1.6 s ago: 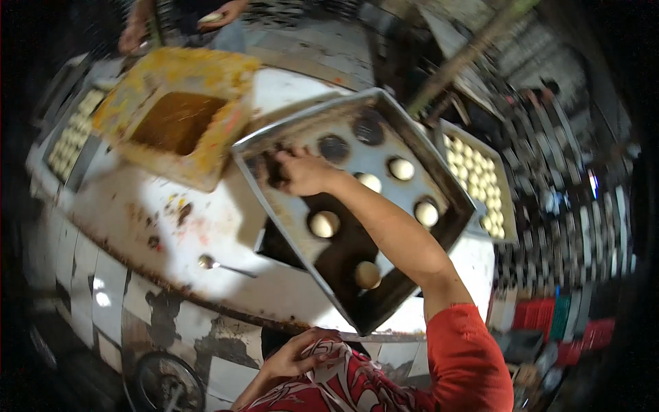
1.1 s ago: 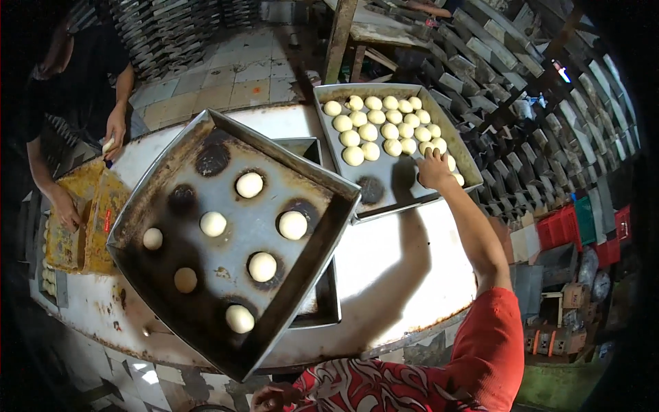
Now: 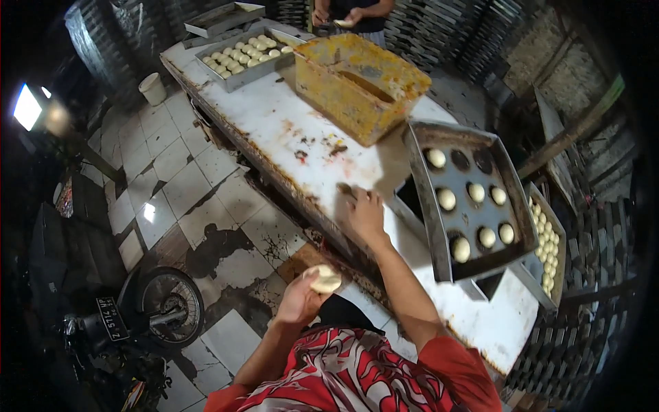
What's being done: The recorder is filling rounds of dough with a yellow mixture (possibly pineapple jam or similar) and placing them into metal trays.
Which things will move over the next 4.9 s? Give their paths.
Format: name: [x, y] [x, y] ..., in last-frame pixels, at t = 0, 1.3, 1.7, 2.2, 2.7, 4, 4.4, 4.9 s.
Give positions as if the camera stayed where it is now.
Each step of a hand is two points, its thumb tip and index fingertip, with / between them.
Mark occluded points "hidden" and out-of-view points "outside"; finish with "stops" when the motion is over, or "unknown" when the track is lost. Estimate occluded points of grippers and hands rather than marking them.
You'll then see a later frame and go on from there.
pale dough ball: [323, 278] [321, 131] [323, 125] [296, 175] [281, 154] [308, 243] [354, 282] [452, 339]
metal spoon: [351, 194] [392, 97] [359, 160] [346, 73] hidden [356, 185] stops
left hand: [317, 274]/[326, 268] [312, 123]/[332, 132] [300, 118]/[322, 115] [282, 176]/[301, 172] [269, 150]/[291, 154] [298, 240]/[316, 219] [348, 286]/[364, 273] [449, 333]/[459, 327]
right hand: [351, 204]/[359, 192] [396, 95]/[395, 98] [363, 163]/[365, 163] [354, 69]/[360, 77] [389, 113]/[389, 116] [307, 218]/[304, 223] [366, 291]/[371, 275] [450, 355]/[459, 348]

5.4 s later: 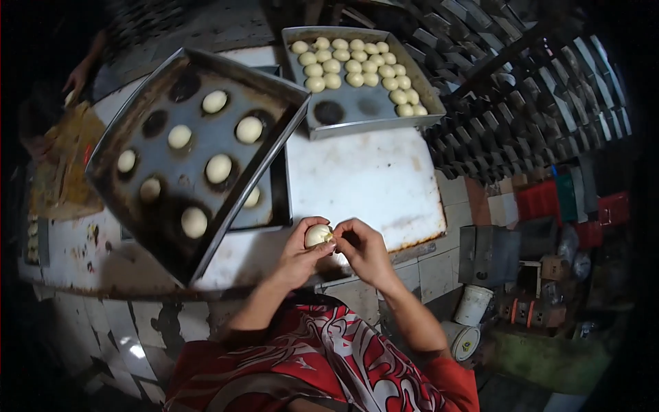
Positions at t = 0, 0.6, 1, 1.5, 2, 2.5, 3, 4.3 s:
pale dough ball: [319, 238] [366, 236] [351, 257] [264, 342] [292, 328] [389, 240] [363, 203] [147, 128]
left hand: [331, 246]/[326, 224] [363, 244]/[368, 224] [344, 252]/[333, 237] [268, 338]/[263, 301] [298, 310]/[295, 285] [373, 245]/[368, 229] [362, 213]/[357, 188] [215, 312]/[223, 295]
right hand: [335, 241]/[337, 237] [373, 245]/[364, 223] [353, 271]/[354, 255] [287, 326]/[286, 323] [308, 318]/[300, 311] [379, 237]/[383, 232] [361, 188]/[355, 187] [160, 136]/[157, 117]

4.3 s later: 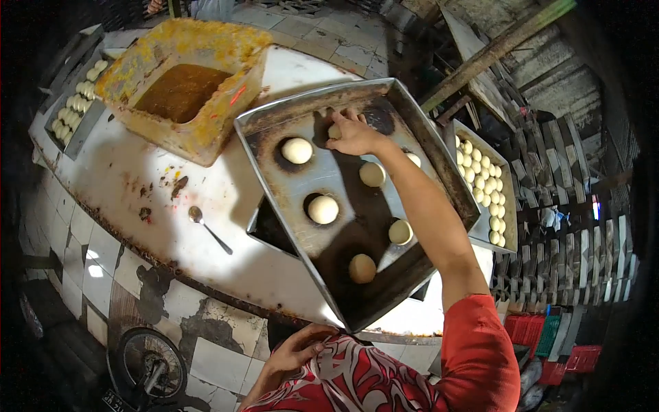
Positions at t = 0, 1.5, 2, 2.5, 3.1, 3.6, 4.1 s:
pale dough ball: [494, 224] [260, 372] [185, 297] [165, 225] [141, 178] [127, 229] [184, 335]
metal spoon: [208, 228] [208, 228] [202, 223] [190, 179] [178, 106] [210, 217] [209, 232]
left hand: [324, 347]/[332, 331] [256, 387]/[245, 372] [192, 304]/[183, 285] [138, 230]/[152, 211] [112, 178]/[136, 164] [116, 241]/[124, 209] [171, 341]/[179, 311]
right hand: [331, 144]/[333, 121] [252, 356]/[246, 361] [211, 232]/[210, 223] [198, 109]/[201, 111] [174, 113]/[179, 114] [220, 226]/[214, 218] [170, 315]/[171, 309]

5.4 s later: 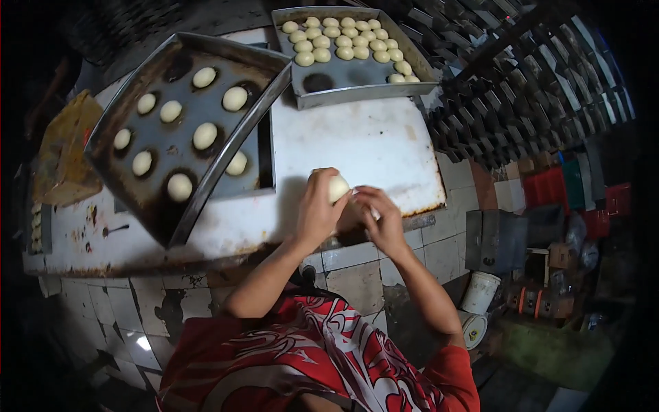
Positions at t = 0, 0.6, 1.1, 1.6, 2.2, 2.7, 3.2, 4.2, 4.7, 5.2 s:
pale dough ball: [336, 188] [346, 161] [268, 101] [194, 53] [172, 72] stops
pale dough ball: [411, 80] [411, 80] [411, 80] [411, 81] [411, 82] [411, 82] [426, 118] [449, 197] [433, 254] [369, 348]
left hand: [346, 200]/[333, 172] [315, 242]/[305, 218] [315, 287]/[304, 263] [253, 268]/[261, 250] [253, 246]/[264, 237] [357, 235]/[348, 225] [395, 257]/[388, 236] [449, 197]/[440, 193] [423, 257]/[418, 255] [363, 354]/[356, 348]
right hand: [363, 201]/[360, 193] [333, 158]/[336, 164] [359, 201]/[356, 190] [188, 53]/[192, 51] [370, 53]/[376, 52] [399, 85]/[400, 80] [426, 264]/[427, 260] outside outside [538, 30]/[528, 36]

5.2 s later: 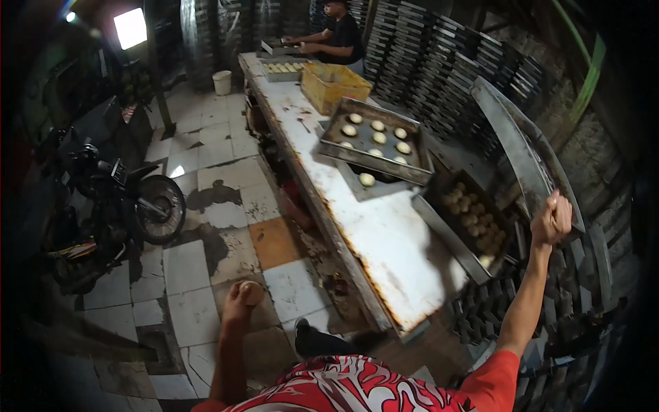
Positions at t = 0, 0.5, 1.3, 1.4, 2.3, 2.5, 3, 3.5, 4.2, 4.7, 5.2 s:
pale dough ball: [251, 294] [193, 250] [229, 138] [233, 136] [271, 101] [276, 99] [281, 111] [274, 121] [271, 120] [297, 114] [273, 113]
metal spoon: [304, 125] [304, 125] [304, 125] [308, 121] [323, 87] [326, 80] [349, 92] [344, 129] [312, 125] [298, 117] [308, 154]
metal baking tray with crusty rings: [530, 154] [415, 133] [408, 148] stops
left hand: [247, 286]/[251, 284] [194, 242]/[197, 245] [229, 132]/[232, 137] [233, 130]/[236, 135] [272, 99]/[273, 104] [278, 97]/[278, 102] [283, 109]/[286, 113] [276, 118]/[279, 122] [272, 115]/[277, 121] [295, 107]/[301, 114] [266, 115]/[268, 111]
right hand: [554, 191]/[549, 203] [393, 132]/[395, 141] [316, 144]/[321, 142] [312, 142]/[316, 141] [345, 100]/[347, 102] [336, 90]/[337, 93] [350, 108]/[347, 112] [341, 147]/[343, 146] [307, 135]/[301, 137] [297, 131]/[300, 122] [301, 165]/[308, 162]

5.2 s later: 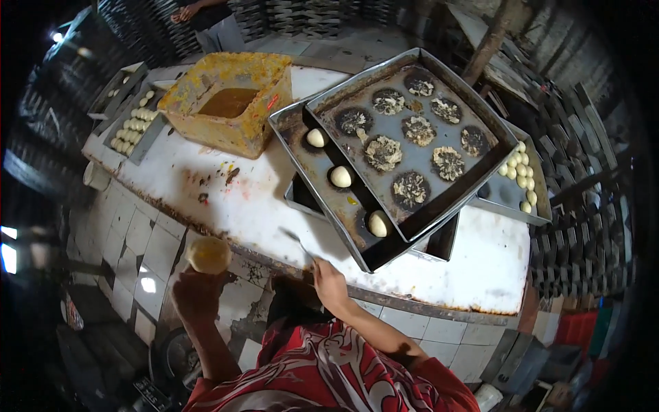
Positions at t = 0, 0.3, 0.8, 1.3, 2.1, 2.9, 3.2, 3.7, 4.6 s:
pale dough ball: [209, 254] [246, 294] [240, 314] [233, 323] [370, 318] [396, 335] [444, 329] [433, 308] [470, 265]
metal baking tray with crusty rings: [414, 136] [414, 136] [408, 119] [389, 106] [387, 149] [387, 144] stops
left hand: [211, 275]/[198, 257] [235, 311]/[239, 289] [230, 326]/[234, 309] [225, 333]/[226, 317] [353, 324]/[366, 303] [380, 331]/[399, 327] [434, 333]/[445, 328] [418, 300]/[432, 299] [479, 269]/[477, 257]
right hand: [314, 270]/[316, 259] [355, 231]/[362, 228] [393, 155]/[395, 157] [434, 166]/[456, 174] [443, 259]/[446, 246] [397, 359]/[400, 351] [451, 337]/[458, 329] [432, 326]/[446, 316] [463, 304]/[464, 290]

